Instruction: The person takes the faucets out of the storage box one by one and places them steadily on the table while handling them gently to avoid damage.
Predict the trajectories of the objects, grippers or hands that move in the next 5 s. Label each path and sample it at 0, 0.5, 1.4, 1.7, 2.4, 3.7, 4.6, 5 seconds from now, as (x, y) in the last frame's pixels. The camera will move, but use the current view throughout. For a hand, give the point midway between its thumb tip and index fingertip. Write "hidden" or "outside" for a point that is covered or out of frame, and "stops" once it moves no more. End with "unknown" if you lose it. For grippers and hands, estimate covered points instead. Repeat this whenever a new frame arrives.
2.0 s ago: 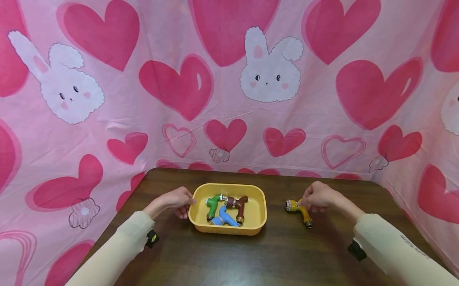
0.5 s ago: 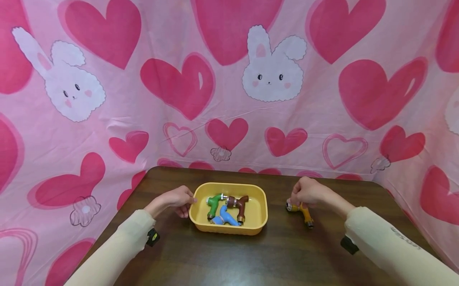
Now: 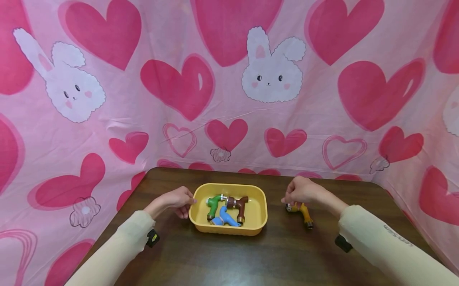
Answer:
right hand: (287, 205) (280, 205) (273, 203) (270, 202) (263, 203) (250, 204) (245, 207) (243, 208)

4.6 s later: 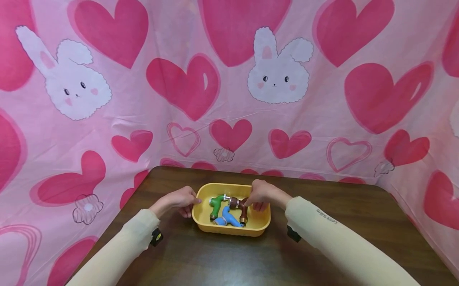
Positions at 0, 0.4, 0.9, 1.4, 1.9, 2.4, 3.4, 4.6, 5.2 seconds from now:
right hand: (248, 208) (246, 209) (244, 213) (243, 214) (244, 215) (244, 216) (245, 218) (246, 215) (248, 213)

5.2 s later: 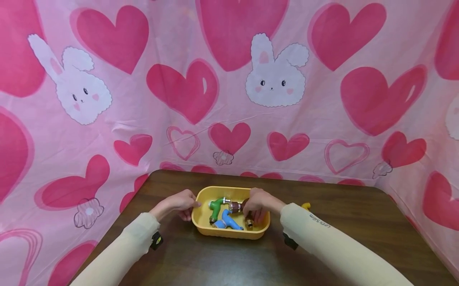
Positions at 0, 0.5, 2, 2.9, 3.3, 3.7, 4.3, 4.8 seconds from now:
right hand: (247, 216) (247, 216) (248, 219) (251, 218) (252, 218) (253, 218) stops

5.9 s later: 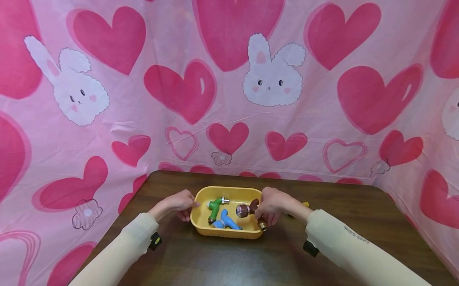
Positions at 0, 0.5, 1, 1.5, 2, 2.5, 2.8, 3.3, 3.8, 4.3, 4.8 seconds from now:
brown faucet: (254, 211) (256, 211) (258, 210) (260, 210) (263, 210) (265, 210) (266, 209) (268, 209) (271, 209) (273, 209) (276, 210)
right hand: (259, 220) (261, 220) (264, 221) (266, 221) (270, 221) (272, 221) (272, 221) (275, 220) (279, 221) (280, 221) (284, 221)

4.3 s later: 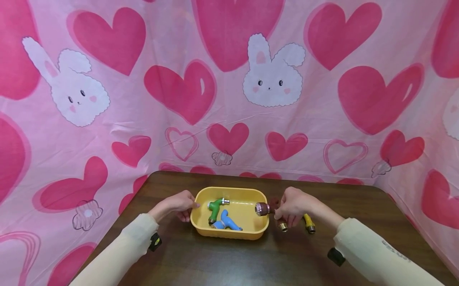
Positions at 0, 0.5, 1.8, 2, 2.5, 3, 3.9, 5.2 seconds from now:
brown faucet: (273, 210) (277, 210) (285, 211) (286, 211) (288, 212) (291, 212) (297, 214) (311, 217)
right hand: (281, 221) (285, 222) (293, 223) (295, 223) (297, 224) (301, 225) (307, 227) (322, 230)

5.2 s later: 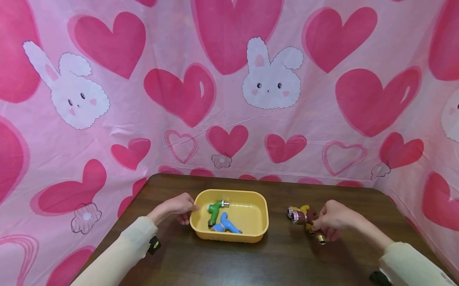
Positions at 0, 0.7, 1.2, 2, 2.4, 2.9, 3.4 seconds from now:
brown faucet: (311, 219) (315, 221) (318, 221) (321, 222) (321, 222) (322, 221) (325, 223)
right hand: (322, 232) (326, 233) (329, 233) (331, 234) (331, 234) (333, 234) (336, 235)

